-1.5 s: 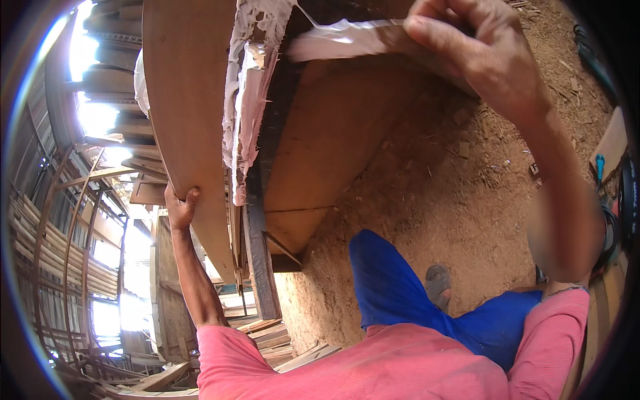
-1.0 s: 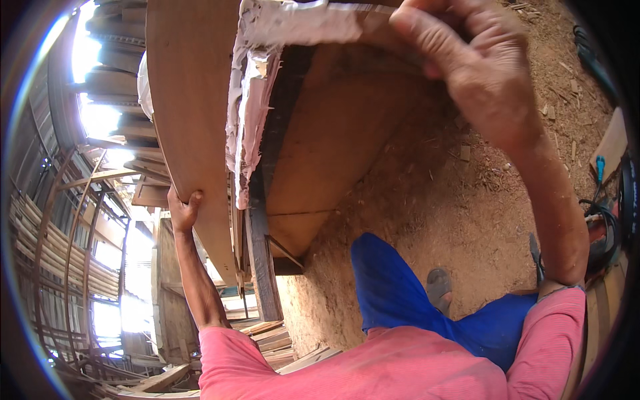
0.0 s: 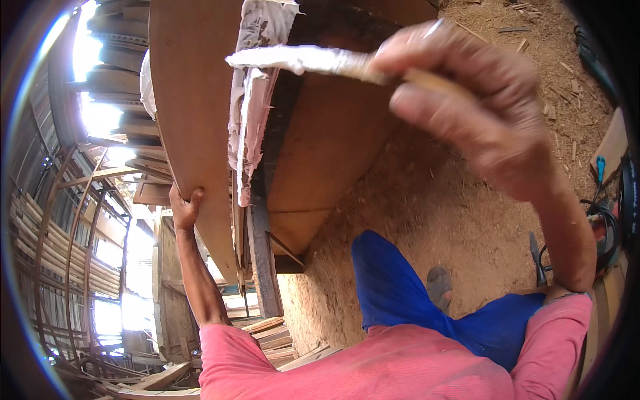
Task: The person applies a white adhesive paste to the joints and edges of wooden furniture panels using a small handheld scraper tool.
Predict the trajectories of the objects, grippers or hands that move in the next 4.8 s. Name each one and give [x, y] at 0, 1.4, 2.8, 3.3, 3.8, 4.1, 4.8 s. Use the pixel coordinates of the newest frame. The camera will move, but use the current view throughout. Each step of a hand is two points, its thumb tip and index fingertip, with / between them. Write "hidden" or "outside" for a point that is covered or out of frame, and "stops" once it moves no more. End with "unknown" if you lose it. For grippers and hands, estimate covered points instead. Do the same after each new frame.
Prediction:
glue-coated wooden scraper stick: [345, 64] [328, 6] [282, 151] [287, 95] [314, 148] [335, 202] hidden
left hand: [200, 190]/[196, 175] [199, 187]/[195, 174] [198, 184]/[193, 172] [198, 185]/[192, 173] [211, 182]/[195, 157] [215, 180]/[191, 151] [211, 169]/[187, 145]
right hand: [410, 100]/[396, 66] outside [317, 130]/[309, 130] [344, 89]/[337, 86] [350, 120]/[358, 117] [365, 208]/[352, 194] unknown

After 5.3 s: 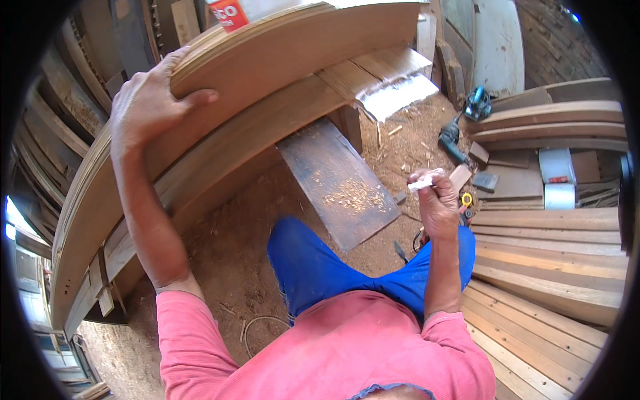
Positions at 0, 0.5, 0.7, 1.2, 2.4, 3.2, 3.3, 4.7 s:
glue-coated wooden scraper stick: [426, 181] [379, 138] [373, 128] [357, 118] [359, 102] [351, 97] [352, 96] [324, 109]
left hand: [217, 96]/[187, 51] [220, 100]/[187, 49] [222, 99]/[188, 49] [221, 98]/[187, 48] [222, 96]/[188, 46] [224, 97]/[193, 45] [223, 96]/[192, 46] [211, 97]/[174, 76]
right hand: [428, 189]/[427, 175] [379, 153]/[375, 149] [371, 143]/[367, 140] [359, 132]/[355, 131] [391, 93]/[385, 87] [380, 80]/[374, 71] [381, 79]/[375, 71] [352, 94]/[345, 87]

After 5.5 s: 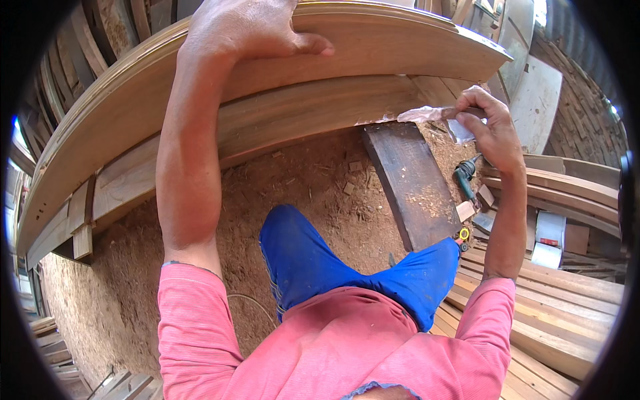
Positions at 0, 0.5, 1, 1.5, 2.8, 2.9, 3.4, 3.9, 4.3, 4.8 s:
glue-coated wooden scraper stick: [435, 114] [446, 108] [373, 122] [352, 118] [310, 121] [320, 127] [279, 123] [331, 120] outside hidden
left hand: [320, 49]/outside [316, 47]/outside [318, 46]/outside [322, 41]/outside [207, 64]/[184, 26] [222, 59]/[197, 25] [216, 63]/[192, 22] [216, 63]/[190, 20] [214, 67]/[192, 19] [222, 69]/[201, 24]
right hand: [465, 115]/[464, 107] [476, 115]/[476, 105] [414, 112]/[407, 103] [394, 112]/[387, 103] [348, 114]/[350, 99] [352, 121]/[354, 103] [312, 110]/[300, 94] [362, 107]/[356, 93] outside outside

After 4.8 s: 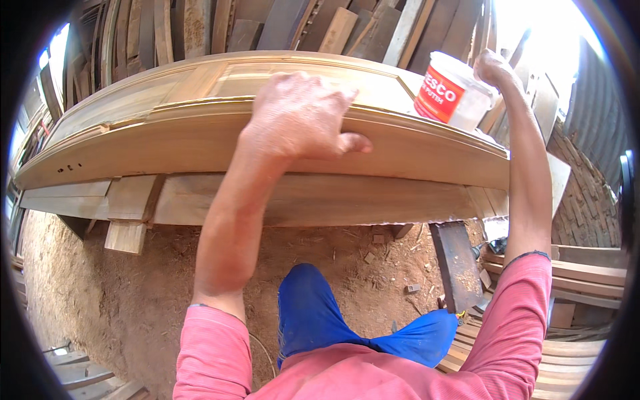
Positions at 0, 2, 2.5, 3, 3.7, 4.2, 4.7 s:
glue-coated wooden scraper stick: hidden hidden hidden hidden [233, 246] [224, 226] [203, 226]
left hand: [358, 146]/[343, 92] [330, 138]/[313, 89] [343, 139]/[323, 88] [375, 240]/[380, 175] [141, 244]/[153, 223] [167, 226]/[172, 223] [171, 227]/[177, 223]

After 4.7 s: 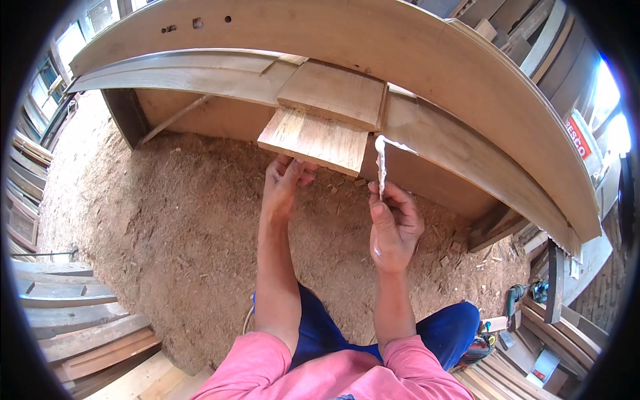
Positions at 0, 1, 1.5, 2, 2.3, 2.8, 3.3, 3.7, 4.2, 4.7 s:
glue-coated wooden scraper stick: [381, 172] [427, 190] [441, 199] [411, 188] [461, 207] [435, 197] [470, 217] [455, 208] [491, 224] [494, 222]
left hand: [299, 159]/[304, 157] [294, 159]/[298, 154] [298, 155]/[298, 149] [309, 154]/[310, 148] [314, 155]/[316, 148] [329, 157]/[328, 150] [339, 159]/[336, 151] [346, 160]/[345, 153] [355, 163]/[352, 155] [373, 161]/[372, 154]
right hand: [375, 206]/[385, 186] [396, 212]/[420, 196] [414, 217]/[436, 206] [400, 217]/[421, 203] [435, 222]/[456, 214] [424, 222]/[441, 210] [454, 229]/[473, 228] [447, 224]/[464, 223] [476, 236]/[492, 236] [481, 237]/[494, 233]

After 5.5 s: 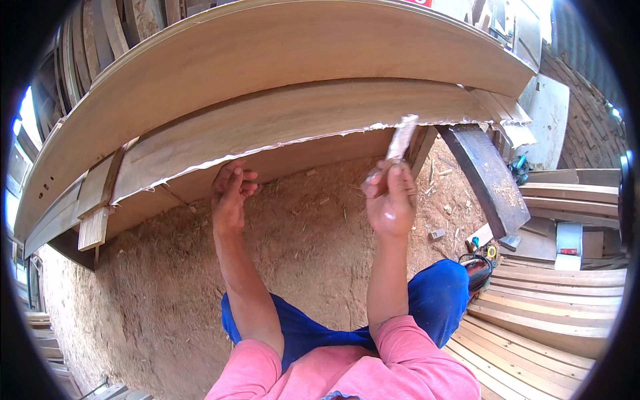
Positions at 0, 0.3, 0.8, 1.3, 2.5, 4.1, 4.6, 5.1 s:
glue-coated wooden scraper stick: [398, 146] [397, 147] [432, 145] [424, 137] [102, 227] hidden [454, 1] outside
left hand: [236, 168]/[242, 160] [231, 169]/[237, 162] [235, 168]/[241, 161] [234, 170]/[236, 163] [207, 176]/[204, 170] [271, 327]/[259, 313] [258, 387]/[246, 371] [219, 391]/[229, 396]
right hand: [393, 171]/[378, 167] [400, 171]/[386, 169] [425, 168]/[413, 163] [413, 166]/[400, 161] [128, 232]/[117, 219] [437, 16]/[440, 20] [464, 1]/[457, 5] outside

